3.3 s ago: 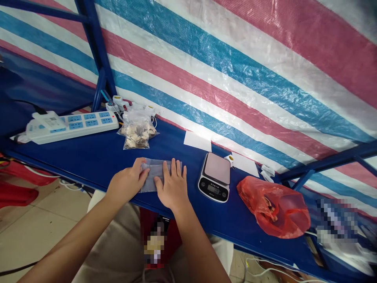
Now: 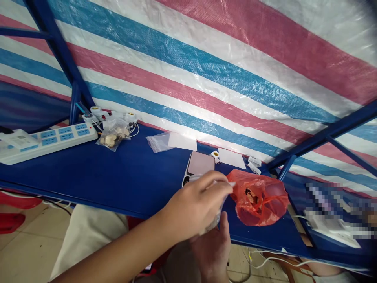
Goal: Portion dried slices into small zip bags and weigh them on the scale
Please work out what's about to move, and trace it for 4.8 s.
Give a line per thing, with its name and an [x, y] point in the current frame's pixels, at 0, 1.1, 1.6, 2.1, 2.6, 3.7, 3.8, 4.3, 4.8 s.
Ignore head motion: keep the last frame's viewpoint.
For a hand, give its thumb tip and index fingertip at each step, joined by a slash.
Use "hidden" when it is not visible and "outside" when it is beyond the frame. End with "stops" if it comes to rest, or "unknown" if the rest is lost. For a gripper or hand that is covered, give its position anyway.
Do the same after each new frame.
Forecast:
clear zip bags used for dark slices: [217, 212] [228, 215] [330, 268] [308, 243] [270, 214] [255, 196] [256, 193] [253, 195] [249, 202]
red plastic bag: [259, 198] [259, 198] [261, 198] [261, 201] [249, 194] [255, 203] stops
left hand: [220, 194]/[232, 194] [228, 197]/[230, 194] [249, 219]/[263, 205] [256, 193]/[262, 182] [250, 190]/[258, 176] [247, 193]/[255, 175] [246, 192]/[254, 175] [244, 189]/[250, 174] [244, 189]/[249, 175]

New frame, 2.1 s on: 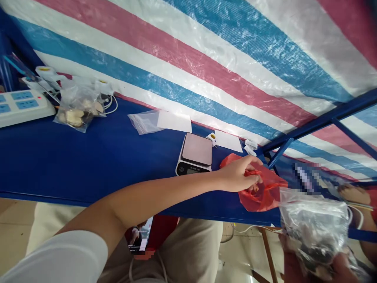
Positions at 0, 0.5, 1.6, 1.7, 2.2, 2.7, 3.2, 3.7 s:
clear zip bags used for dark slices: [315, 232] [283, 206] [260, 183] [261, 180] [257, 182] [251, 189] [245, 192] [243, 193]
red plastic bag: [259, 186] [244, 178] [250, 188] [252, 188] [254, 188] [253, 189] [249, 189] [250, 190]
left hand: [260, 180]/[266, 168] [255, 178]/[262, 161] [251, 181]/[259, 160] [249, 179]/[257, 161] [247, 176]/[252, 159] [247, 176]/[251, 161] [246, 176]/[249, 164] [246, 174]/[249, 164]
right hand: [325, 252]/[321, 239] [285, 206]/[303, 209] [258, 185]/[260, 179] [254, 184]/[257, 178] [258, 183]/[262, 177] [255, 182]/[255, 187] [249, 186]/[249, 187] [249, 188]/[250, 192]

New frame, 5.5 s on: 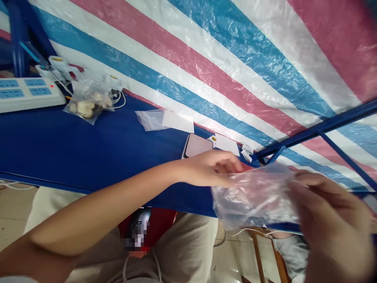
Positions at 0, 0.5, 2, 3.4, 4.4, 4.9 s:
clear zip bags used for dark slices: hidden [131, 166] [120, 172] [127, 174] [144, 162] [143, 161]
red plastic bag: [247, 173] [252, 187] stops
left hand: [239, 189]/[243, 176] [122, 147]/[115, 136] [103, 202]/[112, 172] [108, 169]/[107, 152] [132, 156]/[132, 140] [130, 160]/[132, 144]

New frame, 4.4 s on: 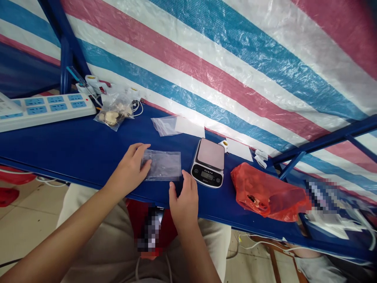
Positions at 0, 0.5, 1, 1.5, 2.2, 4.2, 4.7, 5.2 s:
clear zip bags used for dark slices: [160, 165] [159, 164] [158, 163] [158, 162] [155, 165] [140, 191] [139, 194] [148, 177]
left hand: [150, 159]/[150, 145] [148, 162]/[149, 148] [148, 161]/[148, 149] [144, 165]/[150, 148] [141, 167]/[144, 149] [126, 199]/[114, 187] [130, 200]/[111, 183] [141, 168]/[126, 152]
right hand: [175, 183]/[182, 171] [180, 178]/[180, 168] [173, 179]/[172, 164] [138, 165]/[156, 149] [172, 171]/[175, 156] [153, 173]/[160, 159] [156, 169]/[161, 158] [170, 164]/[171, 155]

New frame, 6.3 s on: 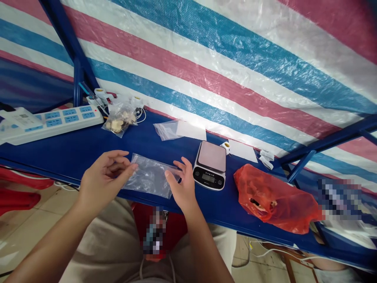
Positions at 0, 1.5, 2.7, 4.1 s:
clear zip bags used for dark slices: [150, 175] [170, 129] [165, 131] [165, 131]
left hand: [137, 165]/[128, 154] [168, 120]/[164, 114] [132, 131]/[111, 142] [134, 116]/[116, 95]
right hand: [168, 172]/[181, 157] [233, 193]/[228, 189] [224, 191]/[233, 215] [222, 193]/[228, 214]

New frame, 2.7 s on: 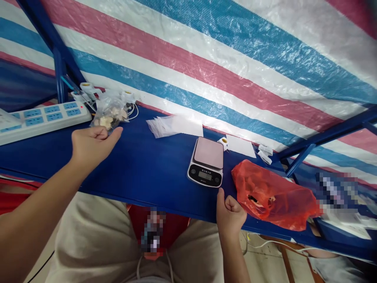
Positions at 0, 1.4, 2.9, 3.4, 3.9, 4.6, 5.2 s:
zip bags of pale dried slices: [110, 113] [108, 109] [284, 215] [285, 214] [290, 210] [310, 236] [319, 241]
left hand: [120, 128]/[95, 141] [121, 112]/[99, 89] [297, 251]/[295, 179] [299, 254]/[290, 170] [306, 249]/[300, 178] outside/[353, 209] outside/[351, 228]
right hand: [221, 189]/[229, 213] [218, 191]/[225, 212] [268, 225]/[275, 210] [260, 220]/[267, 214] [251, 219]/[276, 204] [263, 231]/[280, 199] [304, 226]/[295, 201]

